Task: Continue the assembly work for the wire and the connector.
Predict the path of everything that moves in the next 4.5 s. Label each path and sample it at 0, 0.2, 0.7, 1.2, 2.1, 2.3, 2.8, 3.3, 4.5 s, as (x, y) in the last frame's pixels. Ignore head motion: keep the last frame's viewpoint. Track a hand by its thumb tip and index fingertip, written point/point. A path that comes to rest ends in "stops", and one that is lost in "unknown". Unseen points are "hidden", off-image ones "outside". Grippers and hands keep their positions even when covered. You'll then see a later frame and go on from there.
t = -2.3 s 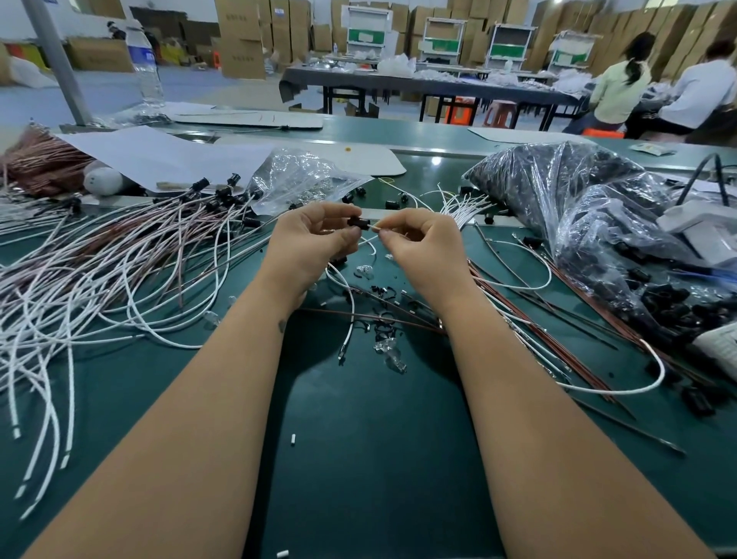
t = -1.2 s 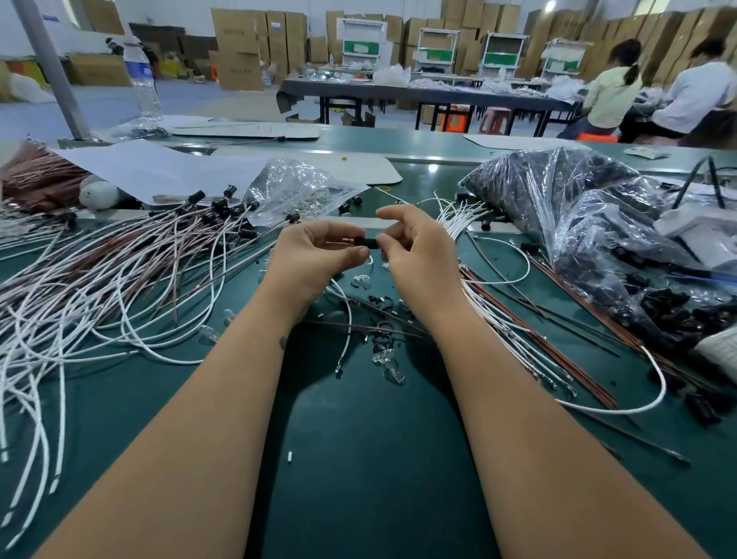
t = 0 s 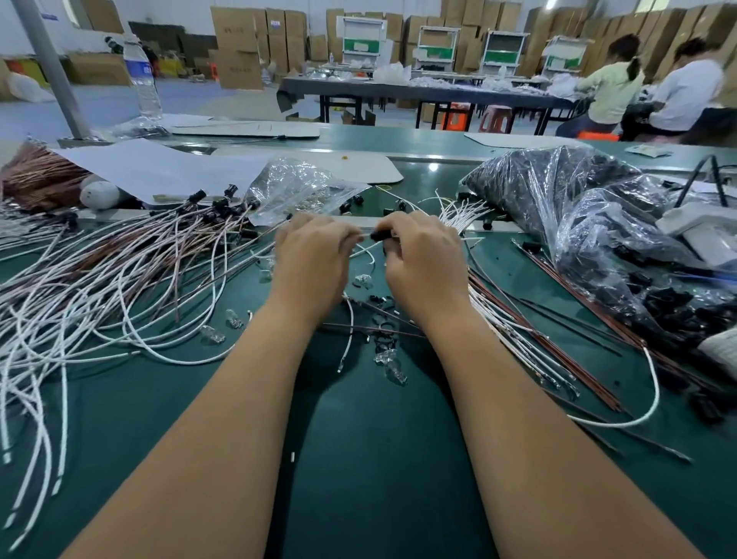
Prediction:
black cylindrical connector: (381, 234) (419, 219) (383, 232) (367, 237) (358, 232) (361, 234) (369, 234) (375, 236) (382, 243)
white wire: (366, 236) (368, 212) (362, 231) (366, 230) (372, 230) (377, 231) (383, 227) (344, 239) (399, 231)
left hand: (352, 227)/(356, 224) (273, 222)/(288, 222) (331, 225)/(345, 212) (328, 248)/(361, 214) (348, 232)/(351, 227) (348, 233)/(354, 230) (356, 237)/(360, 234) (364, 238)/(365, 238) (367, 237)/(372, 238)
right hand: (394, 236)/(382, 224) (430, 225)/(420, 209) (394, 238)/(383, 226) (372, 244)/(362, 232) (382, 240)/(375, 223) (387, 229)/(380, 227) (391, 218)/(386, 227) (388, 223)/(385, 233) (421, 201)/(404, 210)

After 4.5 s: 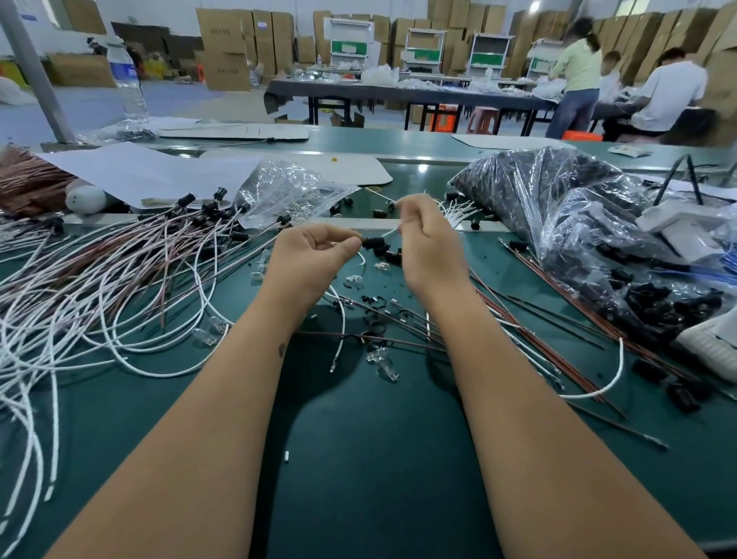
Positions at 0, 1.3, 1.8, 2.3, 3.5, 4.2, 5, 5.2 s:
black cylindrical connector: (372, 243) (358, 235) (355, 228) (354, 230) (364, 229) (366, 226) (359, 234) (362, 233)
white wire: (389, 232) (320, 238) (316, 233) (315, 237) (330, 236) hidden hidden hidden
brown wire: hidden (555, 206) (443, 205) (468, 195) (439, 208) (348, 254) (243, 305) (241, 307)
left hand: (357, 237)/(363, 239) (348, 227)/(349, 233) (339, 224)/(344, 229) (338, 222)/(346, 237) (346, 237)/(351, 235) (358, 238)/(371, 210) (347, 240)/(349, 243) (350, 240)/(355, 246)
right hand: (410, 202)/(393, 210) (506, 197)/(476, 194) (390, 214)/(386, 216) (435, 200)/(420, 203) (366, 231)/(367, 227) (362, 238)/(366, 229) (392, 226)/(386, 222) (387, 228)/(381, 223)

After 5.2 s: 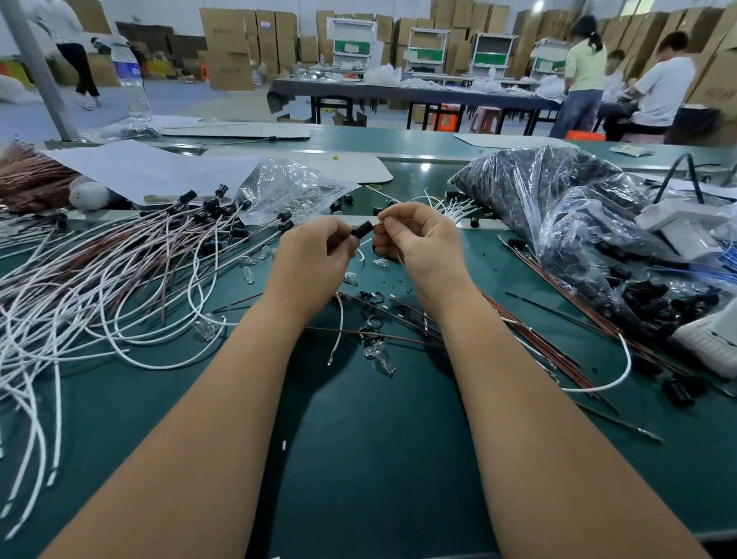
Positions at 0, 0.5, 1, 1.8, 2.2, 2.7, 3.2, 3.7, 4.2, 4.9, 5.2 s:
black cylindrical connector: (362, 229) (371, 231) (370, 229) (360, 232) (340, 217) (352, 228) (361, 240) (368, 244) (365, 245) (361, 249) (359, 248)
brown wire: (242, 302) (240, 313) (237, 314) (231, 317) (227, 319) (228, 318) hidden hidden hidden hidden hidden
left hand: (350, 236)/(355, 243) (365, 239)/(361, 252) (362, 238)/(362, 251) (359, 238)/(361, 240) (332, 228)/(339, 227) (344, 237)/(350, 241) (354, 244)/(361, 250) (356, 251)/(361, 253) (354, 249)/(358, 252) stops
right hand: (385, 224)/(380, 220) (390, 226)/(386, 222) (386, 227)/(381, 225) (365, 227)/(368, 224) (394, 223)/(384, 227) (378, 262)/(376, 264) (384, 227)/(376, 230) (379, 234)/(379, 235) (382, 235)/(375, 237) (373, 241)/(370, 246) (370, 240)/(368, 246)

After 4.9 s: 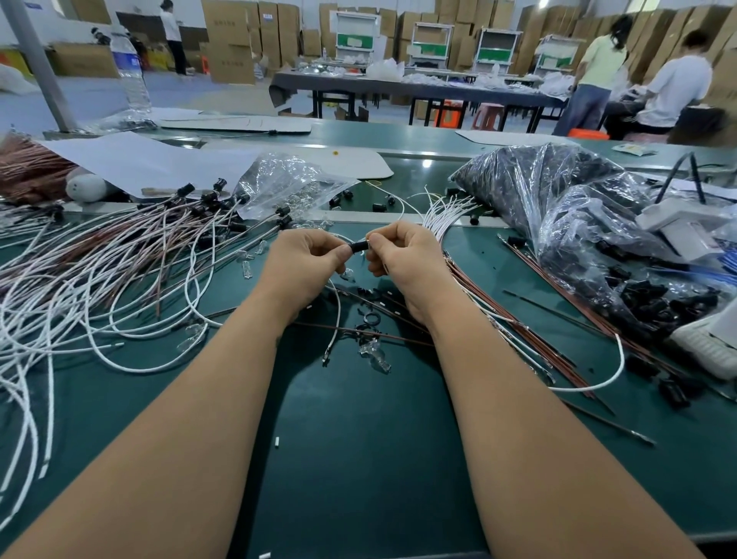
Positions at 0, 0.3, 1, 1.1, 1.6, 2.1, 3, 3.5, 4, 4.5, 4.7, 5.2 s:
black cylindrical connector: (359, 246) (356, 244) (355, 230) (357, 228) (464, 208) (395, 219) (278, 238) (278, 238) (278, 238) (278, 238) (278, 238) hidden
white wire: hidden hidden hidden hidden (394, 227) (328, 223) (213, 216) stops
white wire: hidden hidden hidden hidden hidden hidden hidden hidden (467, 236) (379, 225) (501, 235) (512, 278)
left hand: (351, 248)/(356, 253) (348, 247)/(353, 251) (346, 234)/(355, 240) (347, 230)/(358, 238) (353, 254)/(358, 280) (162, 179)/(171, 193) (359, 253)/(378, 253) (344, 242)/(365, 236) (347, 226)/(365, 226) (342, 227)/(359, 221) (352, 229)/(358, 233) (352, 242)/(350, 236)
right hand: (371, 238)/(368, 243) (368, 236)/(366, 242) (364, 226)/(359, 225) (367, 223)/(363, 221) (480, 216)/(478, 203) (385, 224)/(380, 204) (429, 246)/(436, 250) (447, 272)/(444, 267) (403, 217)/(392, 216) (395, 226)/(387, 191) (373, 226)/(371, 226) (368, 234)/(365, 228)

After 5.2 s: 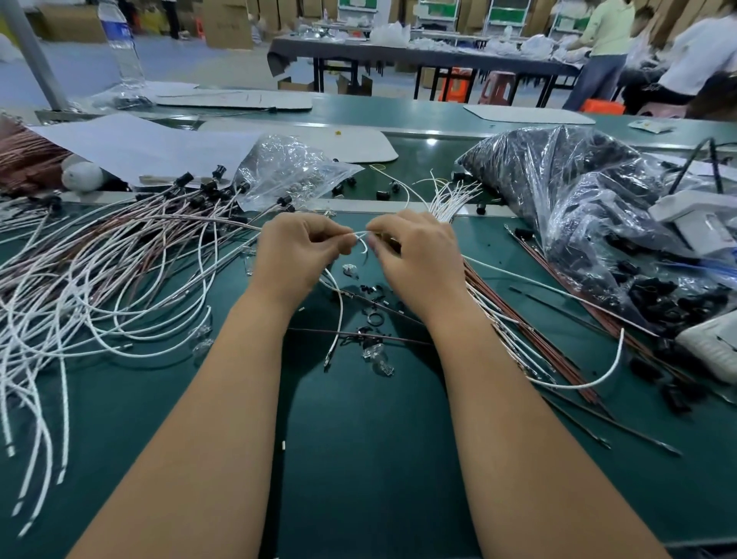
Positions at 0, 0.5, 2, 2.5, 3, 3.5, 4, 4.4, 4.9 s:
black cylindrical connector: hidden hidden (353, 225) (361, 226) (364, 227) (360, 232) (372, 238) (361, 232) (410, 218)
white wire: (518, 278) (524, 274) (525, 269) (529, 268) (527, 267) (526, 270) (527, 276) (527, 279) (497, 280)
left hand: (355, 239)/(352, 232) (331, 224)/(326, 203) (353, 232)/(358, 213) (359, 229)/(354, 218) (359, 230)/(356, 223) (357, 241)/(354, 226) (368, 245)/(362, 236) (349, 228)/(355, 229) (251, 196)/(240, 189)
right hand: (372, 231)/(368, 224) (381, 233)/(376, 238) (384, 231)/(377, 235) (384, 230)/(378, 230) (390, 227)/(384, 226) (378, 235)/(372, 234) (386, 234)/(370, 226) (368, 235)/(363, 229) (419, 226)/(414, 215)

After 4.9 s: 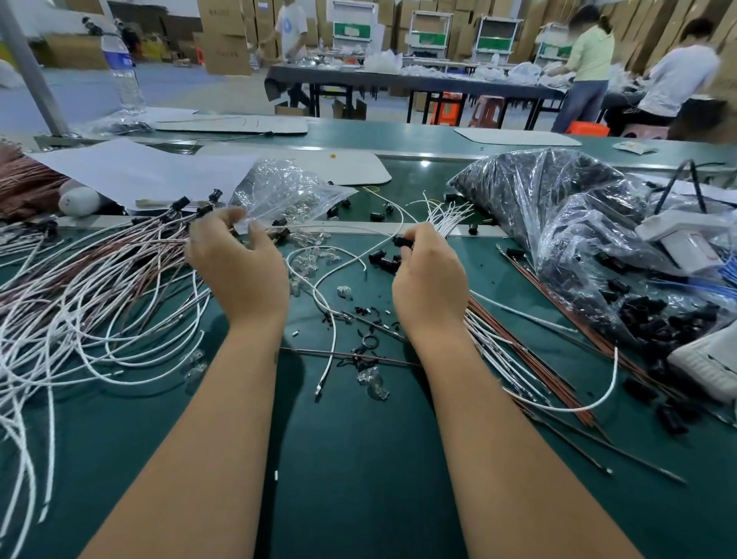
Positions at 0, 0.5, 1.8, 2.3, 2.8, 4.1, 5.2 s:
black cylindrical connector: (403, 241) (377, 251) (357, 258) (348, 251) (353, 249) (367, 253) (376, 259)
white wire: (489, 301) (355, 254) hidden (367, 250) (368, 250) hidden (338, 262)
left hand: (246, 221)/(236, 214) (330, 238)/(334, 229) (339, 255)/(351, 256) (328, 248)/(338, 250) (340, 249)/(344, 248) (360, 254)/(361, 255) (369, 256)/(368, 258)
right hand: (412, 248)/(407, 238) (385, 256)/(379, 248) (365, 263)/(361, 256) (377, 249)/(375, 248) (378, 249)/(376, 259) (378, 242)/(370, 249) (455, 288)/(455, 281)

